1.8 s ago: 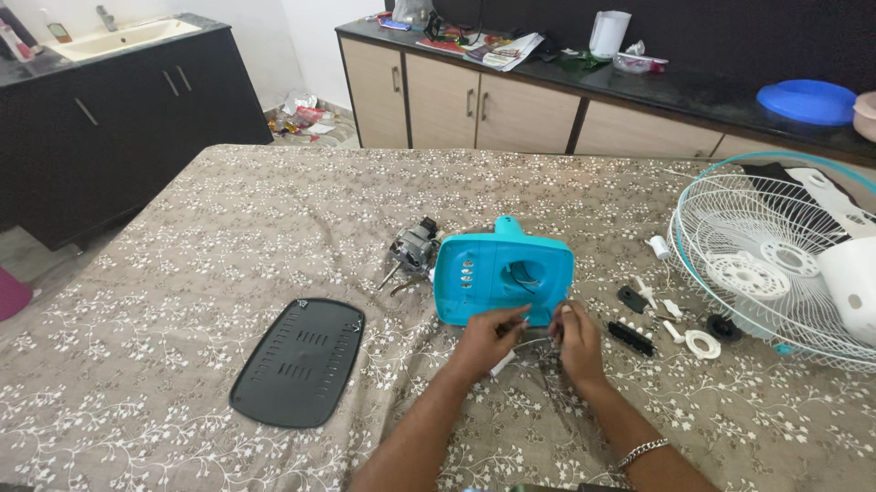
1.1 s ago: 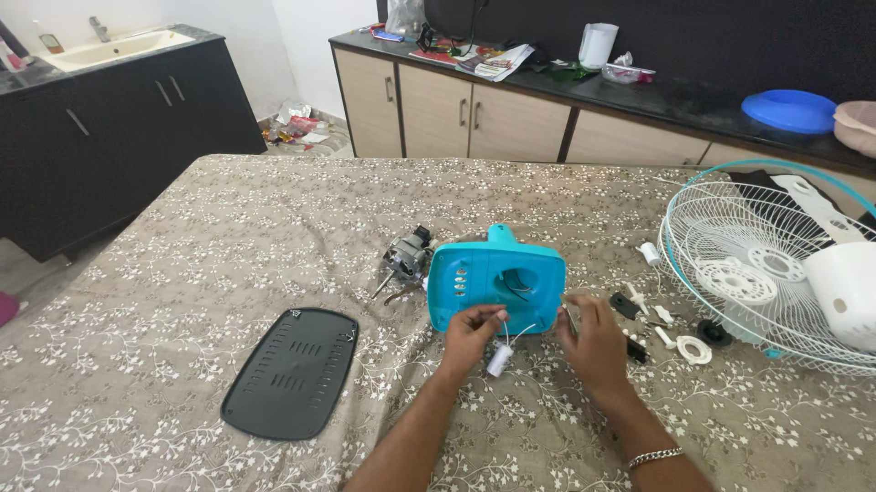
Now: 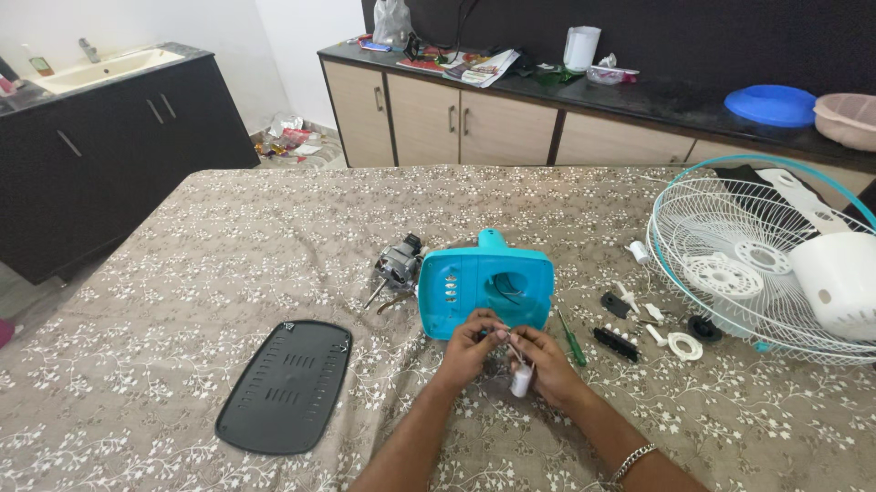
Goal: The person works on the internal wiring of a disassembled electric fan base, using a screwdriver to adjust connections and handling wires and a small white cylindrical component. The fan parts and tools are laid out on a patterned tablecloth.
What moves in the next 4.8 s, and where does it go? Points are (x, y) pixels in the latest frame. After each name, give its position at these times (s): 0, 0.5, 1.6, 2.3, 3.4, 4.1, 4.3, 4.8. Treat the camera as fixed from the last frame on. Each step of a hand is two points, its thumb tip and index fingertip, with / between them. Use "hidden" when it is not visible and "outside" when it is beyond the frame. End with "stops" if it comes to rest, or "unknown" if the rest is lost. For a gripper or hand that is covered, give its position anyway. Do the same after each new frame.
white cylindrical capacitor with wires: (521, 380) hidden (547, 385) hidden hidden (548, 374) stops
right hand: (516, 336)/(507, 337) (527, 343)/(530, 334) (518, 341)/(516, 347) (523, 350)/(524, 338) (519, 355)/(521, 342) (521, 338)/(518, 337) (526, 347)/(527, 335) (519, 342)/(520, 340)

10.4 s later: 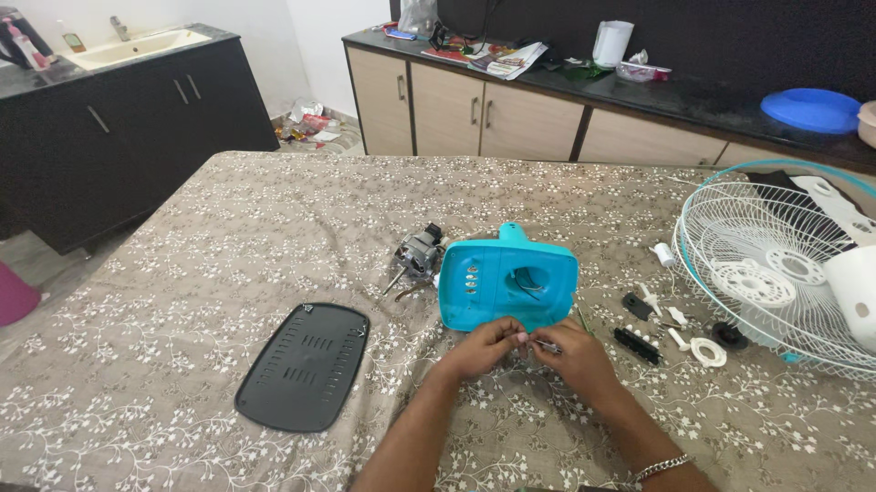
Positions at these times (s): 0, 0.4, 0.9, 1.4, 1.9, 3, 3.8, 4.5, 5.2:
white cylindrical capacitor with wires: (569, 386) (571, 385) (563, 377) (555, 368) (547, 360) hidden hidden (560, 381) (563, 378)
left hand: (524, 338)/(528, 340) (522, 340)/(521, 336) (524, 331)/(524, 317) (525, 331)/(528, 324) (523, 327)/(527, 323) (523, 333)/(526, 330) (525, 334)/(529, 343) (523, 334)/(522, 328) (522, 333)/(523, 339)
right hand: (533, 349)/(533, 335) (538, 339)/(531, 343) (551, 321)/(550, 314) (536, 328)/(538, 328) (533, 332)/(528, 334) (538, 342)/(541, 334) (537, 348)/(542, 334) (533, 336)/(525, 338) (532, 347)/(536, 334)

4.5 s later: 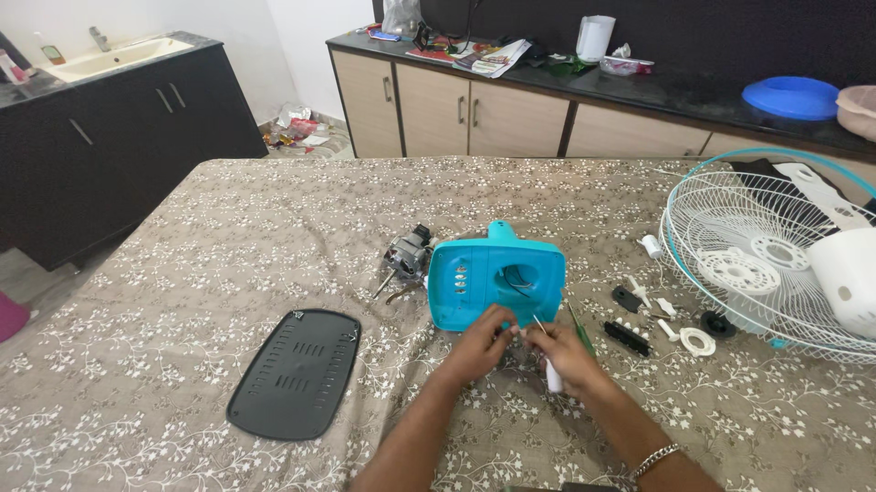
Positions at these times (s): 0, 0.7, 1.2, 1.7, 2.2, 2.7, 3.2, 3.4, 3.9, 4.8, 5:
white cylindrical capacitor with wires: (554, 376) (557, 373) (559, 371) (559, 370) (559, 369) (559, 368) (556, 373) (555, 375) (550, 363) (541, 343) (544, 353)
left hand: (515, 331)/(514, 325) (514, 330)/(516, 335) (516, 335)/(515, 323) (514, 329)/(520, 334) (516, 335)/(516, 333) (514, 329)/(511, 320) (514, 331)/(512, 335) (512, 333)/(511, 325) (517, 298)/(520, 305) (509, 303)/(511, 298) (512, 312)/(515, 305)
right hand: (526, 332)/(518, 334) (525, 343)/(528, 330) (534, 327)/(531, 331) (525, 342)/(527, 329) (528, 343)/(530, 329) (530, 334)/(526, 334) (526, 342)/(528, 329) (527, 333)/(522, 334) (527, 304)/(525, 303) (523, 311)/(521, 312) (525, 316)/(522, 320)

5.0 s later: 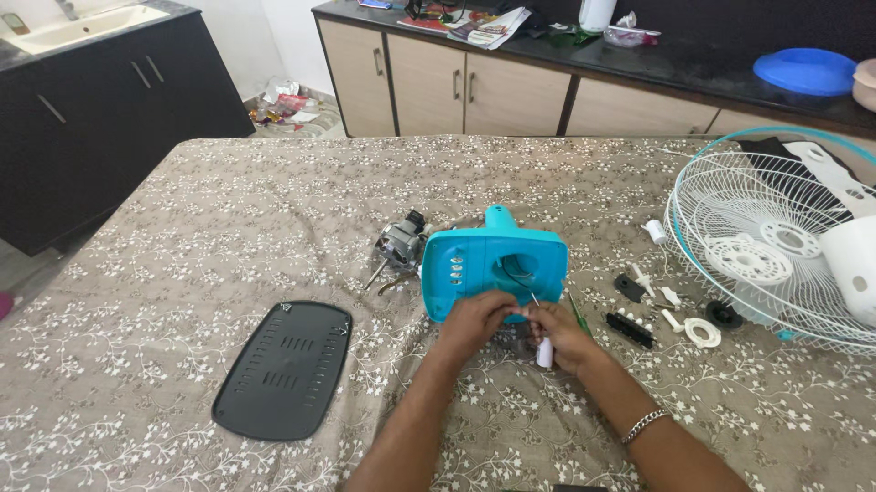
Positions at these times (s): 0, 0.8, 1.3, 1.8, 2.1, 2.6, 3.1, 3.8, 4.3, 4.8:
left hand: (512, 311)/(514, 303) (508, 318)/(507, 320) (500, 313)/(502, 313) (510, 322)/(510, 324) (510, 325)/(512, 319) (508, 314)/(509, 321) (509, 320)/(510, 319) (499, 311)/(498, 312) (505, 319)/(506, 319) (507, 318)/(505, 311)
right hand: (525, 311)/(521, 315) (521, 329)/(524, 316) (523, 322)/(519, 320) (521, 329)/(519, 320) (520, 324)/(520, 330) (525, 327)/(527, 316) (522, 329)/(525, 316) (521, 323)/(518, 323) (517, 331)/(518, 316) (522, 315)/(520, 322)

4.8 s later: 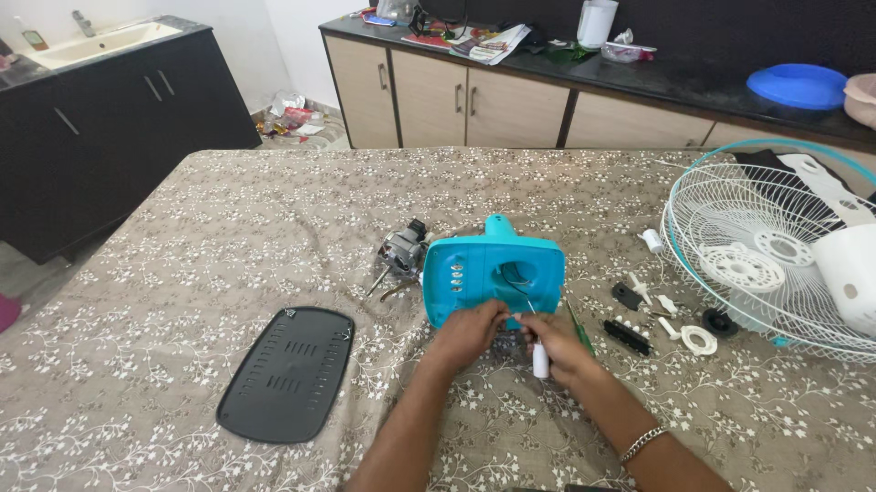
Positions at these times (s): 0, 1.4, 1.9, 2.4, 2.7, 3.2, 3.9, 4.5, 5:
white cylindrical capacitor with wires: (541, 359) (554, 377) (544, 367) (561, 346) (551, 343) (535, 337) (533, 349) stops
left hand: (504, 318)/(502, 312) (518, 296)/(523, 278) (516, 289)/(515, 277) (503, 289)/(503, 279) (504, 294)/(505, 284) (497, 293)/(486, 276) (494, 297)/(476, 286) (499, 302)/(481, 281) (491, 301)/(475, 286)
right hand: (518, 316)/(517, 323) (542, 313)/(568, 314) (520, 374)/(527, 354) (547, 301)/(535, 306) (522, 308)/(521, 300) (515, 310)/(517, 289) (502, 292)/(496, 280) (508, 291)/(503, 282) (511, 291)/(506, 281)

